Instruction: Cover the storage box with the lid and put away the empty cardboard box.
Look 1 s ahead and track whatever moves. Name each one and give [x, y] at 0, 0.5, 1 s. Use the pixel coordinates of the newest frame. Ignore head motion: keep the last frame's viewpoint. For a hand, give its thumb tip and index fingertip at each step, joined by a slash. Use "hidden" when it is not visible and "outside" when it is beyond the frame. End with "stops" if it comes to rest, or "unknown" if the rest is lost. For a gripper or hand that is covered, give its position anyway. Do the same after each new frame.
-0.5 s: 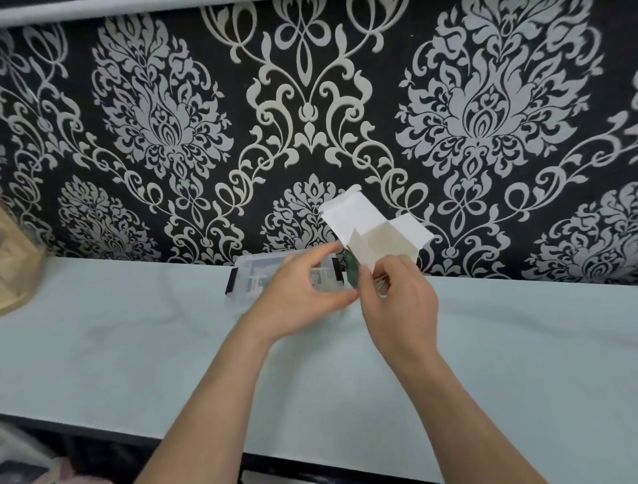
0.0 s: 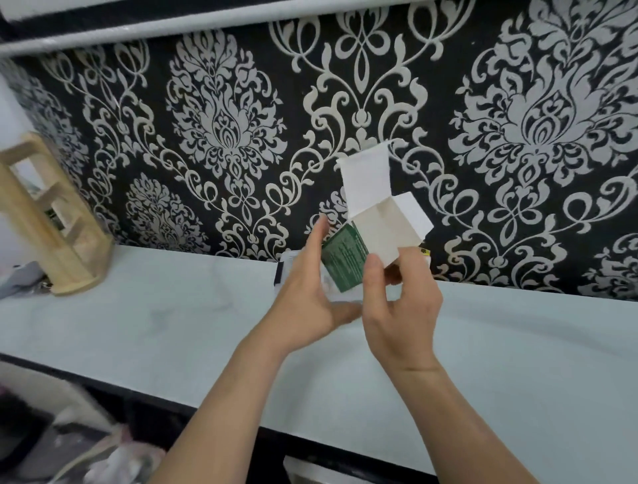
small green and white cardboard box: [371, 247] [168, 320] outside
left hand: [369, 307]/[327, 215] [173, 310]/[99, 258] outside/[31, 471]
right hand: [378, 256]/[379, 271] [149, 301]/[229, 235] [66, 483]/[70, 418]

